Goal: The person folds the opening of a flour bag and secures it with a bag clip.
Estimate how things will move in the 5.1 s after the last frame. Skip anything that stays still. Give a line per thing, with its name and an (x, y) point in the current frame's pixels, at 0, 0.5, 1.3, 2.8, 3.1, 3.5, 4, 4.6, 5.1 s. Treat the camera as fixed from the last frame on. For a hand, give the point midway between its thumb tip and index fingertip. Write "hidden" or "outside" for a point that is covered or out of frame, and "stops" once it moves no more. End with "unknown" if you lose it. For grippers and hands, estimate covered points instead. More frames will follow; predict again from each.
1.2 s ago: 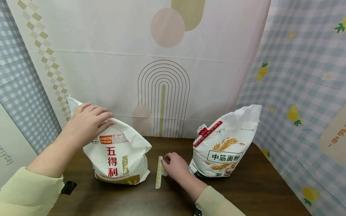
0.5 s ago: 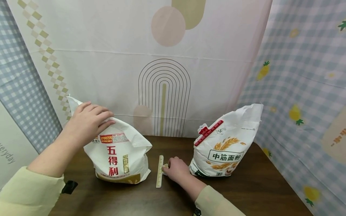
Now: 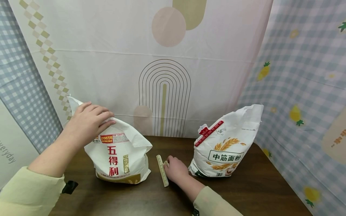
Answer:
gold and white bag clip: (163, 170) (164, 170) (164, 163) (161, 145) (160, 137) (160, 130) (160, 124) (151, 128) (145, 128)
right hand: (167, 164) (167, 161) (168, 157) (166, 142) (166, 136) (167, 131) (167, 127) (158, 131) (152, 131)

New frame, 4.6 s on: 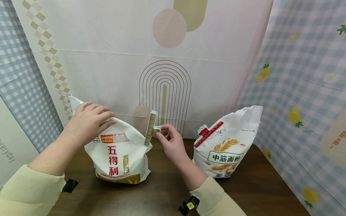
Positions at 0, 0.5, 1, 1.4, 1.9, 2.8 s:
gold and white bag clip: (151, 128) (145, 128) (137, 129) (134, 130) (132, 131) (129, 130)
right hand: (158, 131) (152, 131) (145, 130) (141, 130) (138, 130) (136, 129)

